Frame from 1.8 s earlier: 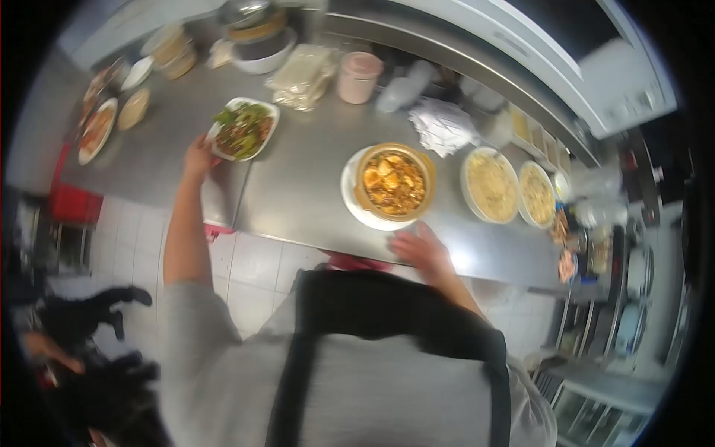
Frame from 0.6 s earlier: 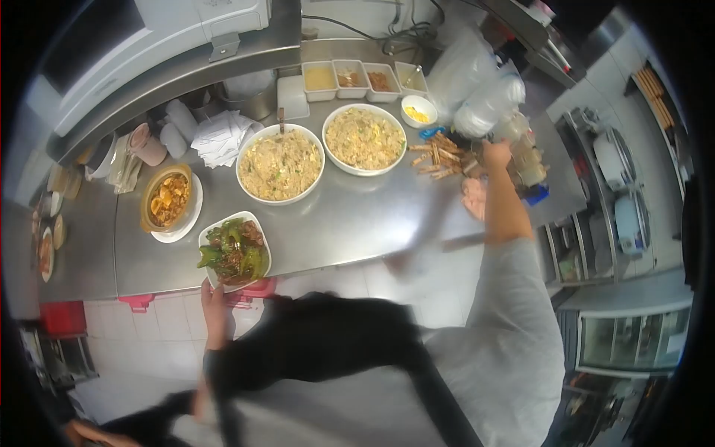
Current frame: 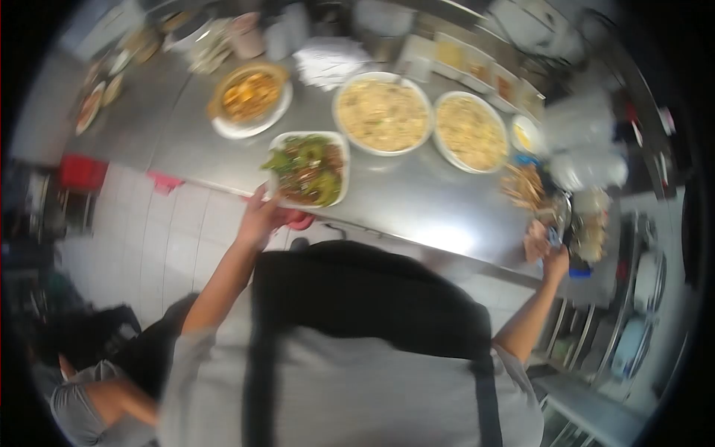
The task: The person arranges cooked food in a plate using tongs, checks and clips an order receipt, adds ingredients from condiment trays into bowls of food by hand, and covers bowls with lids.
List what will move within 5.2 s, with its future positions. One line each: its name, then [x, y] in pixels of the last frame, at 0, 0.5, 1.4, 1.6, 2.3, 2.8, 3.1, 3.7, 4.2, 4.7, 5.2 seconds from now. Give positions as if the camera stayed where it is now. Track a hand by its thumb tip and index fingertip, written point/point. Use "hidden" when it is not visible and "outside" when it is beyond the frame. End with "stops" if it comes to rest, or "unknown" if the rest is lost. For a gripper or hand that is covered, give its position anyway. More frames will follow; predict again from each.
metal tongs: [562, 229] [335, 157] [304, 161] [319, 158] [344, 194] [340, 172] [300, 200] [341, 167] [313, 188] [289, 184] [270, 168]
left hand: [279, 191]/[277, 183] [250, 196]/[252, 179] [208, 187]/[216, 172] [203, 191]/[211, 175] [212, 185]/[221, 169] [207, 187]/[215, 172] [205, 187]/[213, 171] [204, 187]/[213, 172] [208, 180]/[218, 167] [208, 179]/[219, 168] [196, 184]/[205, 171]
right hand: [550, 247]/[557, 244] [352, 171]/[363, 166] [319, 159]/[330, 165] [335, 160]/[342, 169] [358, 200]/[371, 208] [351, 185]/[363, 189] [303, 205]/[307, 203] [351, 180]/[362, 187] [319, 203]/[332, 202] [289, 197]/[303, 199] [273, 176]/[283, 172]

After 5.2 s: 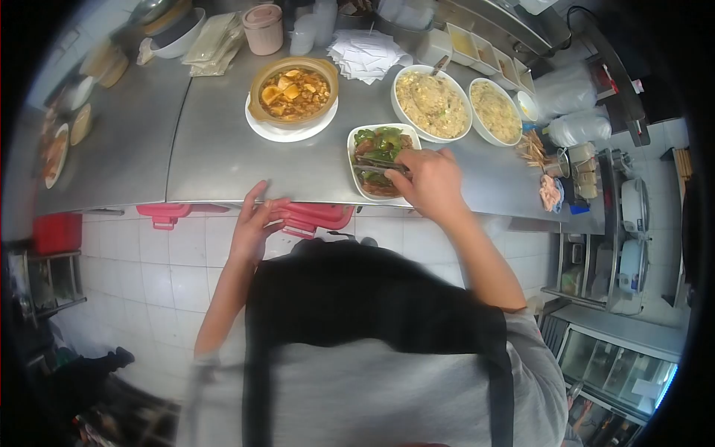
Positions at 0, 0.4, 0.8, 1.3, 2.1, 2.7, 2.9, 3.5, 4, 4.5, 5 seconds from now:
square white dish of green pepper stir-fry: [382, 160] [382, 160] [382, 160] [382, 160] [382, 160] [382, 160] [382, 160] [384, 162] [359, 170] [354, 168] [360, 162]
metal tongs: [382, 167] [409, 159] [442, 153] [421, 153] [429, 163] [592, 184] [571, 168] [577, 168] hidden hidden hidden
pink cloth: [551, 193] [551, 193] [551, 193] [551, 193] [551, 193] [551, 193] [551, 193] [565, 191] [435, 164] [403, 162] [425, 170]
left hand: [270, 200]/[267, 184] [263, 199]/[260, 183] [263, 194]/[259, 179] [269, 195]/[266, 182] [267, 199]/[264, 183] [383, 201]/[377, 189] [377, 202]/[360, 192] [411, 195]/[392, 192] [369, 206]/[346, 196] [355, 201]/[331, 189] [359, 198]/[338, 187]
right hand: [393, 174]/[403, 169] [421, 167]/[426, 164] [469, 161]/[477, 160] [426, 163]/[437, 161] [444, 173]/[454, 164] [594, 180]/[595, 186] [575, 172]/[578, 174] [581, 182]/[581, 181] [439, 164]/[434, 158] [407, 157]/[400, 154] [410, 183]/[404, 175]

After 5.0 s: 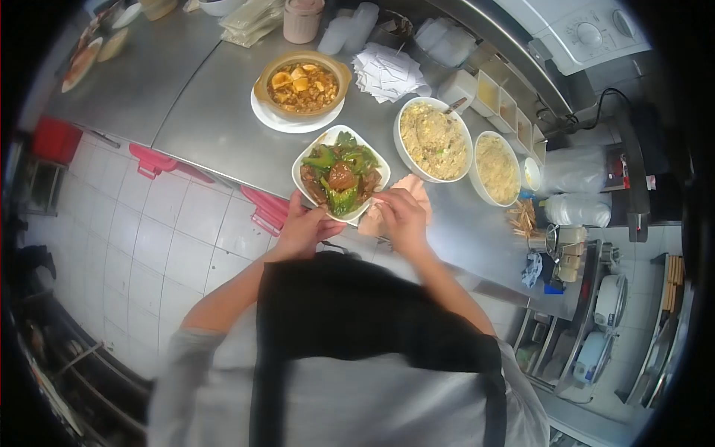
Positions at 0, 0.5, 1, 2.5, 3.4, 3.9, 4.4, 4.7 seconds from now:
square white dish of green pepper stir-fry: [341, 173] [339, 160] [333, 162] [349, 189] [349, 190] [359, 178] stops
pink cloth: [402, 201] [382, 218] [405, 208] [408, 193] [398, 196] [412, 197] [427, 248] [449, 227]
left hand: [326, 207]/[311, 191] [317, 190]/[302, 177] [342, 199]/[319, 191] [313, 159]/[327, 151] [315, 159]/[329, 148] [340, 180]/[349, 148] [414, 245]/[417, 237] [380, 140]/[391, 127]
right hand: [381, 208]/[378, 198] [398, 201]/[393, 196] [413, 227]/[416, 214] [389, 164]/[376, 154] [403, 189]/[397, 183] [419, 212]/[421, 202] [441, 243]/[447, 232] [481, 227]/[484, 226]

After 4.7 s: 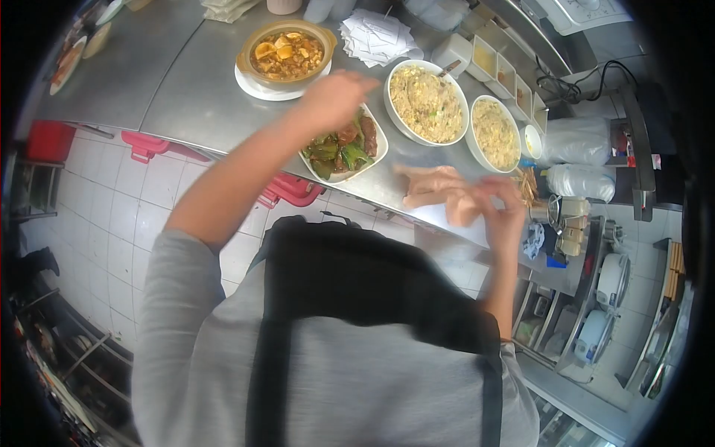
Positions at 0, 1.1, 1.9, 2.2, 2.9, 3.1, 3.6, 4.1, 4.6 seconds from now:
square white dish of green pepper stir-fry: [341, 141] [339, 150] [339, 150] [340, 150] [338, 140] [339, 140] [341, 139] [348, 128] [348, 128]
pink cloth: [444, 191] [396, 182] [388, 177] [418, 168] [401, 182] [399, 183] [379, 192] [421, 197] [441, 199]
left hand: [366, 102]/[378, 88] [313, 110]/[318, 103] [315, 110]/[320, 102] [314, 110]/[319, 102] [295, 149]/[289, 142] [283, 141]/[281, 135] [301, 146]/[300, 142] [412, 206]/[411, 198] [403, 172]/[397, 168]
right hand: [477, 191]/[480, 189] [396, 136]/[394, 131] [388, 166]/[381, 155] [382, 184]/[374, 173] [405, 203]/[410, 188] [408, 199]/[418, 182] [384, 163]/[384, 155] [444, 191]/[447, 175] [494, 199]/[493, 199]

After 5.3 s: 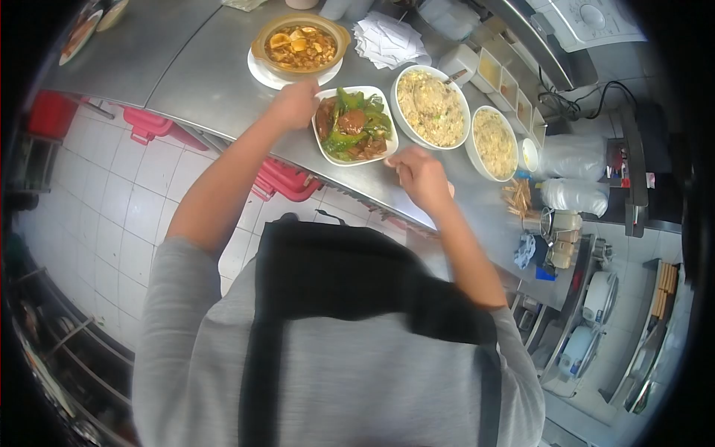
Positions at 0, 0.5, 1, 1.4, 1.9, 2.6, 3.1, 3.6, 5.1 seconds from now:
square white dish of green pepper stir-fry: [354, 125] [353, 132] [353, 134] [338, 144] [337, 144] [339, 140] [344, 134] [325, 149] [358, 88]
pink cloth: [400, 170] [408, 154] [417, 174] [424, 189] [393, 154] [412, 180] [420, 182] [374, 144] [457, 184]
left hand: [318, 101]/[316, 96] [312, 130]/[313, 120] [317, 143]/[310, 140] [294, 142]/[304, 130] [293, 141]/[302, 130] [300, 139]/[304, 128] [307, 144]/[304, 137] [289, 160]/[291, 148] [290, 124]/[288, 120]
right hand: [401, 165]/[393, 159] [406, 150]/[397, 137] [424, 160]/[420, 154] [403, 139]/[391, 132] [393, 151]/[379, 144] [429, 173]/[424, 163] [419, 177]/[428, 169] [386, 134]/[383, 122] [469, 182]/[474, 171]

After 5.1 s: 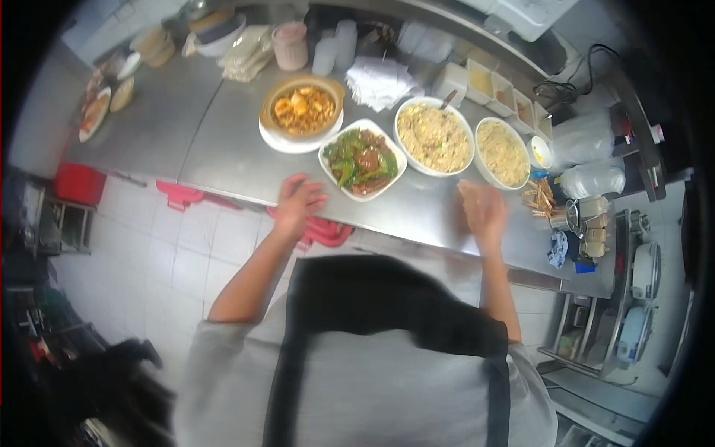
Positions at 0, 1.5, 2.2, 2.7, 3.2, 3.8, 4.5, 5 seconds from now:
pink cloth: [474, 203] [479, 209] [479, 209] [479, 209] [479, 209] [479, 209] [480, 216] [462, 204]
white bowl of meatball soup: hidden [543, 234] [543, 234] [543, 234] [547, 234] [551, 231] [575, 215] [575, 215]
round white saucer: hidden [518, 250] [518, 250] [518, 250] [515, 259] [510, 252] [498, 218] [498, 218]
left hand: [310, 184]/[308, 179] [323, 228]/[320, 216] [432, 243]/[442, 199] [515, 248]/[526, 197] [525, 253]/[531, 206] [527, 252]/[528, 207] [466, 230]/[469, 212] [442, 217]/[448, 203]
right hand: [482, 200]/[484, 188] [422, 277]/[419, 280] [530, 280]/[533, 278] [537, 280]/[535, 276] [535, 269]/[534, 267] [535, 259]/[532, 257] [559, 134]/[557, 134] [530, 130]/[528, 128]

